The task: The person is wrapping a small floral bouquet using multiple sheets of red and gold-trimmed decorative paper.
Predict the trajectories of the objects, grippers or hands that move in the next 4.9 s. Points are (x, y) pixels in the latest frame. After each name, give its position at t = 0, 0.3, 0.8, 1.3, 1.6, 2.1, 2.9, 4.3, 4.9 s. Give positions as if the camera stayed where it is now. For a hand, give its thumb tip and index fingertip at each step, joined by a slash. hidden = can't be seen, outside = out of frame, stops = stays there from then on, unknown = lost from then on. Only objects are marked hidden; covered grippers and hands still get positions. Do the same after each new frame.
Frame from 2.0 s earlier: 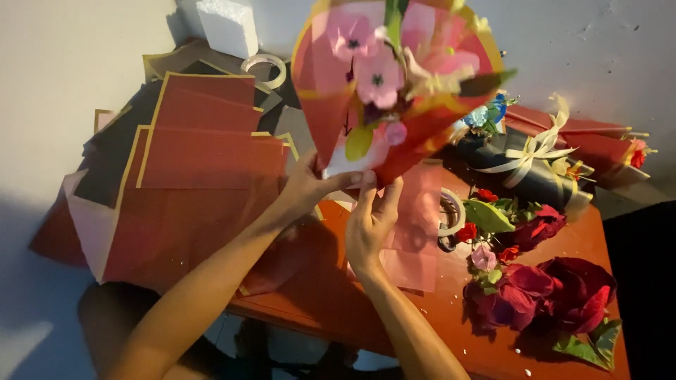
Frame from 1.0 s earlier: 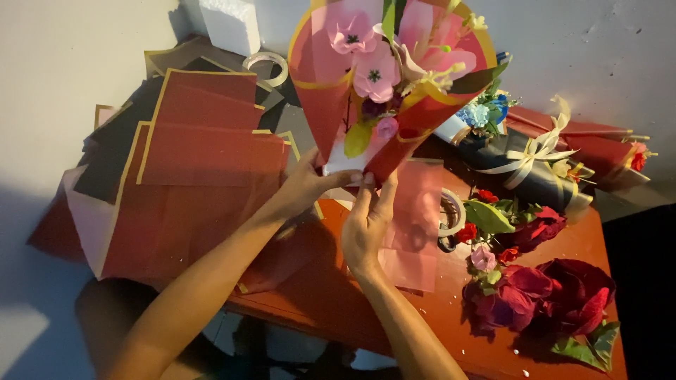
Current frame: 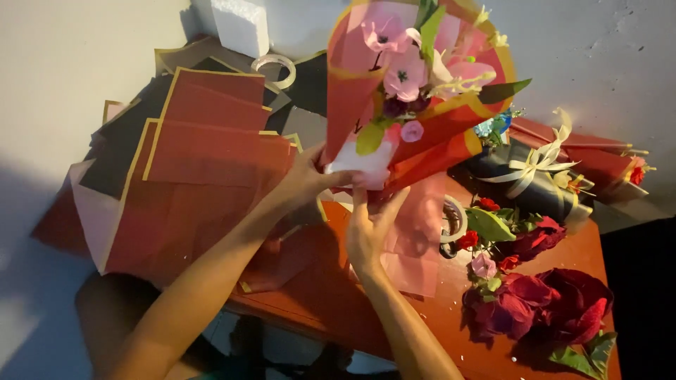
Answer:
pink flower bouquet with red wrap and foam base: (393, 95) (391, 91) (407, 124) (408, 137) (408, 132) (405, 129) (401, 124) (421, 163) (399, 124)
folded red gold-trimmed paper sheet: (438, 148) (438, 141) (491, 132) (483, 147) (486, 138) (484, 142) (484, 137) (473, 187) (454, 146)
left hand: (358, 175)/(358, 150) (356, 172)/(354, 150) (368, 205)/(373, 161) (370, 197)/(363, 158) (371, 200)/(367, 156) (367, 201)/(367, 152) (363, 200)/(364, 158) (363, 224)/(373, 181) (353, 202)/(357, 166)
right hand: (361, 189)/(408, 169) (402, 188)/(418, 162) (454, 205)/(456, 180) (450, 191)/(432, 155) (434, 181)/(428, 150) (441, 203)/(453, 195) (435, 184)/(441, 160) (442, 180)/(460, 167) (430, 161)/(448, 161)

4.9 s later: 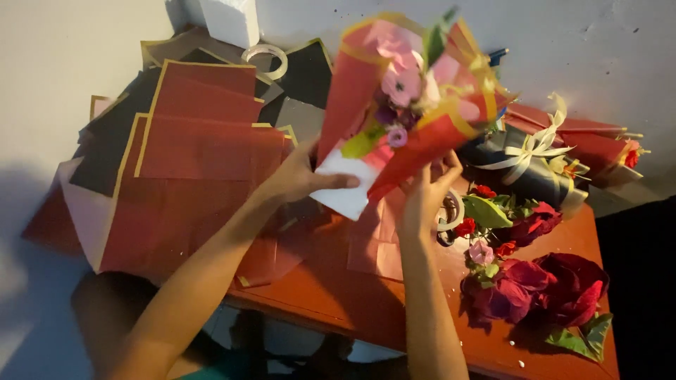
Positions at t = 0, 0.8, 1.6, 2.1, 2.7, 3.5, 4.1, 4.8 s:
pink flower bouquet with red wrap and foam base: (393, 111) (397, 123) (301, 65) (317, 70) (325, 72) (343, 78) (354, 88) (357, 80)
folded red gold-trimmed paper sheet: (449, 132) (451, 149) (411, 95) (391, 113) (400, 112) (410, 123) (409, 118) (416, 132)
left hand: (348, 191)/(351, 156) (349, 198)/(357, 160) (335, 129)/(318, 111) (353, 145)/(336, 117) (340, 136)/(323, 107) (342, 150)/(318, 108) (350, 160)/(324, 121) (340, 151)/(322, 107)
right hand: (425, 148)/(443, 147) (441, 164)/(444, 168) (387, 175)/(411, 143) (343, 193)/(371, 161) (331, 174)/(375, 156) (348, 170)/(372, 150) (361, 161)/(384, 166) (395, 169)/(414, 187)

